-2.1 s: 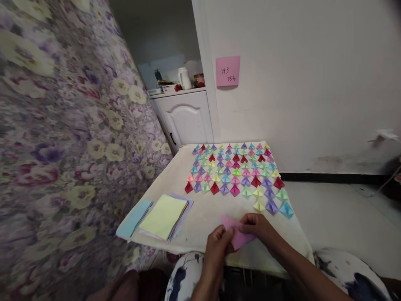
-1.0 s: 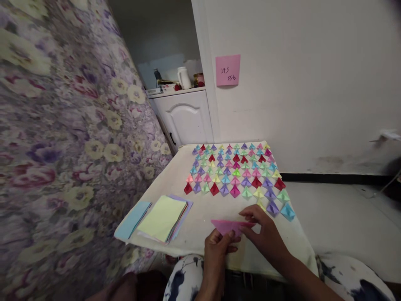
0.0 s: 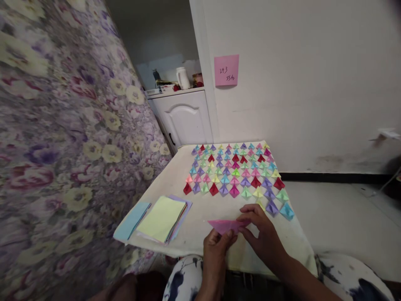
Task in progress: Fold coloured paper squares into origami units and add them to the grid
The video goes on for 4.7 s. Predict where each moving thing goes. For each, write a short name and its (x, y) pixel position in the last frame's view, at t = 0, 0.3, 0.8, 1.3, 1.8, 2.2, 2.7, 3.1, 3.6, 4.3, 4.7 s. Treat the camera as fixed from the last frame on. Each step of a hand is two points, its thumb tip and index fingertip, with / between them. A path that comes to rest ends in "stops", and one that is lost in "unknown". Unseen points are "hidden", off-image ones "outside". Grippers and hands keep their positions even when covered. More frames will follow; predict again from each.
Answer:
pink origami paper: (228, 226) (228, 226) (227, 229) (229, 228) (229, 226) (232, 226) (229, 230) (233, 226) (236, 226) (237, 240) (234, 240)
left hand: (233, 231)/(233, 225) (234, 232)/(234, 225) (236, 233)/(237, 226) (236, 233)/(237, 226) (233, 232)/(234, 227) (231, 231)/(233, 225) (232, 232)/(235, 224) (231, 233)/(235, 228) (234, 235)/(238, 226) (232, 235)/(236, 228) (229, 239)/(233, 243)
right hand: (243, 227)/(239, 223) (242, 228)/(239, 226) (241, 231)/(235, 226) (241, 230)/(237, 227) (242, 229)/(235, 229) (243, 230)/(235, 230) (245, 225)/(243, 232) (244, 230)/(236, 227) (245, 232)/(236, 232) (246, 241)/(235, 244) (240, 238)/(238, 244)

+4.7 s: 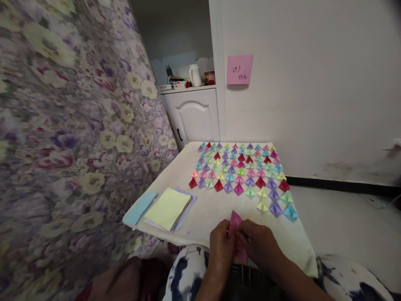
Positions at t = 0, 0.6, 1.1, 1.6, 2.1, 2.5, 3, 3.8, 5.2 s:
pink origami paper: (237, 232) (233, 225) (231, 227) (231, 224) (233, 235) (235, 239) (236, 233) (236, 224) (235, 219)
left hand: (232, 231)/(236, 235) (234, 229)/(236, 224) (227, 230)/(231, 231) (227, 226)/(231, 232) (224, 233)/(231, 232) (226, 233)/(234, 227) (231, 233)/(238, 227) (236, 225)/(234, 231) (240, 227)/(238, 234)
right hand: (243, 232)/(241, 237) (241, 235)/(236, 233) (237, 236)/(230, 233) (236, 236)/(228, 233) (237, 229)/(234, 215) (243, 230)/(238, 232) (243, 227)/(237, 228) (243, 217)/(247, 230) (240, 224)/(242, 228)

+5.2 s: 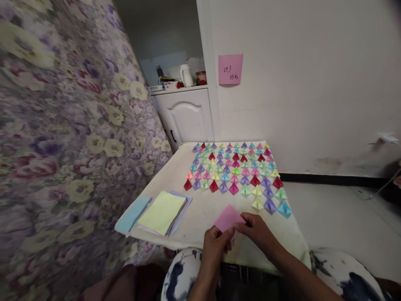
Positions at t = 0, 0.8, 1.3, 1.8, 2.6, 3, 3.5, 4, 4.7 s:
left hand: (234, 228)/(233, 235) (237, 232)/(235, 232) (227, 225)/(228, 229) (233, 227)/(232, 232) (234, 227)/(233, 233) (234, 228)/(234, 228) (235, 230)/(234, 230) (233, 231)/(235, 232) (227, 229)/(232, 229)
right hand: (235, 225)/(237, 229) (234, 226)/(235, 228) (232, 230)/(234, 227) (237, 222)/(236, 219) (239, 223)/(240, 223) (240, 225)/(238, 226) (239, 226)/(237, 222) (237, 227)/(237, 231) (238, 231)/(230, 231)

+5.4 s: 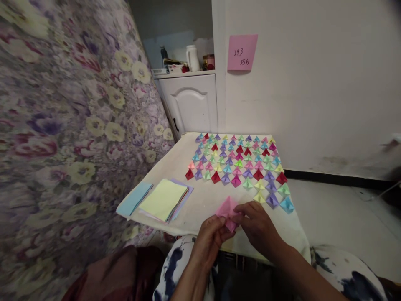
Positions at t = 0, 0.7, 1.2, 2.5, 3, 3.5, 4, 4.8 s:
pink origami paper: (229, 213) (226, 213) (231, 212) (231, 212) (230, 211) (229, 211) (226, 217) (226, 227)
left hand: (225, 219)/(226, 222) (226, 215)/(226, 220) (230, 215)/(232, 215) (230, 217)/(230, 227) (232, 218)/(234, 221) (230, 217)/(231, 219) (230, 218)/(230, 220) (230, 219)/(229, 222)
right hand: (239, 220)/(230, 219) (240, 222)/(228, 221) (237, 217)/(240, 203) (236, 217)/(237, 218) (233, 219)/(235, 221) (232, 220)/(233, 222) (231, 225)/(231, 226) (231, 231)/(237, 235)

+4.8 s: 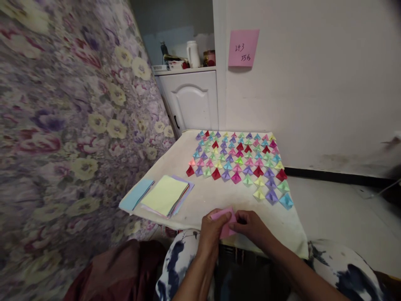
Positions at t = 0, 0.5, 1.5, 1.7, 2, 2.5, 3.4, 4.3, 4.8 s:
pink origami paper: (226, 222) (228, 217) (230, 221) (230, 221) (231, 217) (235, 211) stops
left hand: (230, 213)/(228, 216) (226, 211)/(229, 210) (225, 212)/(223, 209) (226, 212)/(230, 213) (223, 210)/(232, 207) (230, 215)/(235, 210) (233, 213)/(238, 212) (234, 214)/(237, 220) (231, 212)/(234, 219)
right hand: (231, 225)/(236, 228) (232, 220)/(234, 222) (233, 222)/(232, 221) (233, 221)/(232, 222) (233, 219)/(235, 220) (236, 213)/(235, 214) (236, 213)/(237, 213) (239, 208)/(247, 214) (235, 214)/(242, 219)

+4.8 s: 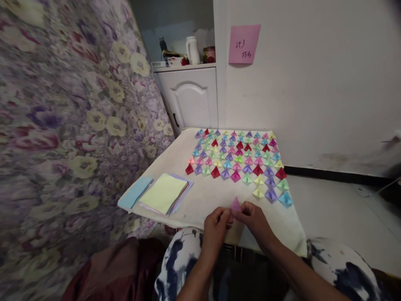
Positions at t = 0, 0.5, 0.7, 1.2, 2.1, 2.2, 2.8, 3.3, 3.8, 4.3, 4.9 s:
pink origami paper: (235, 208) (231, 213) (230, 215) (230, 213) (230, 208) (230, 207) (226, 210) (224, 214) (228, 222) stops
left hand: (231, 211)/(233, 217) (229, 210)/(228, 222) (229, 209)/(229, 221) (229, 209)/(227, 220) (228, 208)/(229, 212) (230, 210)/(231, 212) (235, 213)/(235, 200) (232, 210)/(236, 201) (239, 214)/(244, 210) (242, 217)/(245, 218) (241, 217)/(243, 220)
right hand: (234, 212)/(241, 217) (232, 212)/(236, 219) (231, 212)/(236, 221) (232, 214)/(237, 221) (233, 213)/(237, 218) (234, 211)/(238, 217) (231, 215)/(232, 220) (242, 208)/(240, 207) (242, 215)/(235, 211) (242, 215)/(237, 215) (243, 216)/(238, 216)

